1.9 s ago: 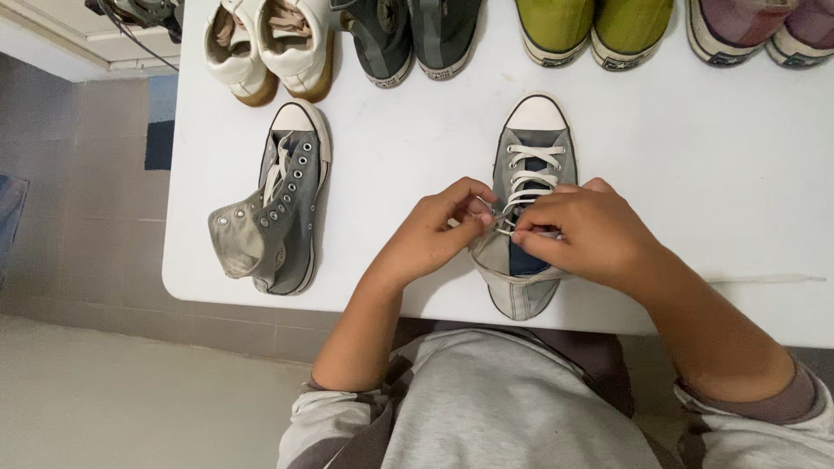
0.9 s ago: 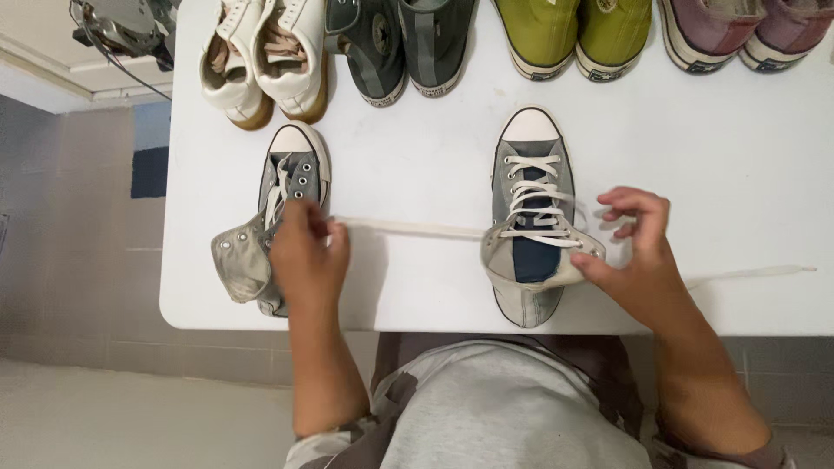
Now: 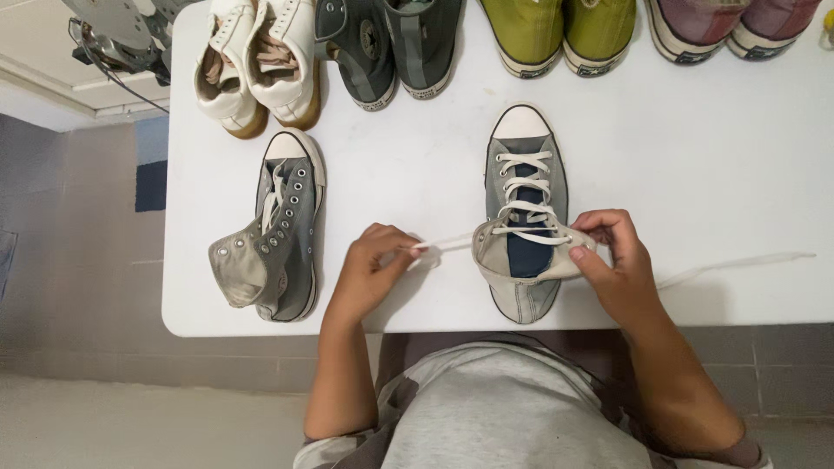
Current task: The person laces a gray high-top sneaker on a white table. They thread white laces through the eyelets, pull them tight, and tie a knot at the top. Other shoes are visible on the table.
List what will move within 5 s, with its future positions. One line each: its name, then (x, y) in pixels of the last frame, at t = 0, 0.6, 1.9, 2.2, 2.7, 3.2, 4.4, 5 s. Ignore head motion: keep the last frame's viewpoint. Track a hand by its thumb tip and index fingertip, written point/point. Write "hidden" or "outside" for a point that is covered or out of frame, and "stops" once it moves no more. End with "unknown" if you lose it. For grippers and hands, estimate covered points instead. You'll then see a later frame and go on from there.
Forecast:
left hand: (417, 252)/(423, 245) (473, 236)/(486, 224) (477, 239)/(486, 228) (476, 241)/(486, 227) (476, 244)/(482, 231) (476, 244)/(478, 232) (474, 241)/(483, 230) (471, 237)/(463, 242)
right hand: (576, 251)/(585, 225) (544, 212)/(551, 199) (559, 218)/(560, 199) (560, 226)/(557, 203) (559, 230)/(556, 206) (557, 218)/(552, 208) (560, 223)/(569, 213) (544, 218)/(546, 209)

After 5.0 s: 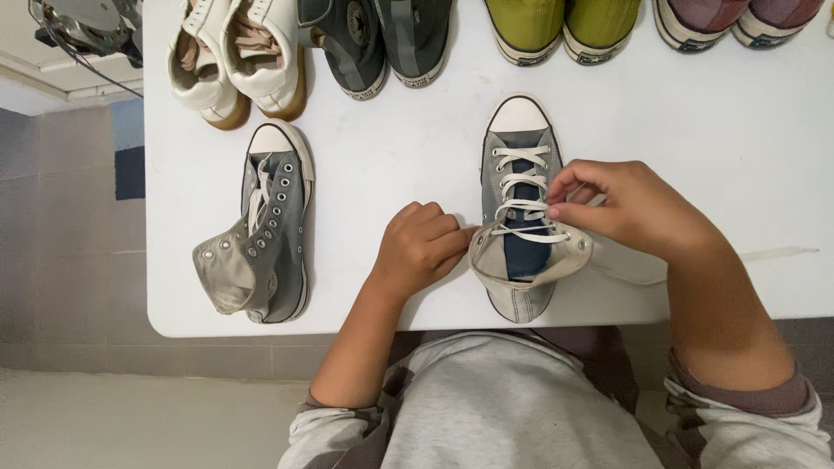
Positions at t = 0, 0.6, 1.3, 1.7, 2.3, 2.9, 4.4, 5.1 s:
white shoelace: (525, 210) (523, 209) (510, 203) (526, 212) (529, 213) (529, 219) (539, 183) (536, 199)
left hand: (475, 236)/(466, 241) (472, 235)/(468, 237) (469, 243)/(471, 236) (483, 247)/(496, 224) (476, 237)/(482, 230) (471, 231)/(471, 226) (521, 161)/(547, 204) (498, 185)/(497, 207)
right hand: (551, 216)/(552, 206) (559, 227)/(550, 211) (518, 238)/(521, 232) (561, 246)/(566, 228) (586, 242)/(575, 226) (595, 231)/(594, 220) (537, 131)/(528, 129) (646, 116)/(627, 107)

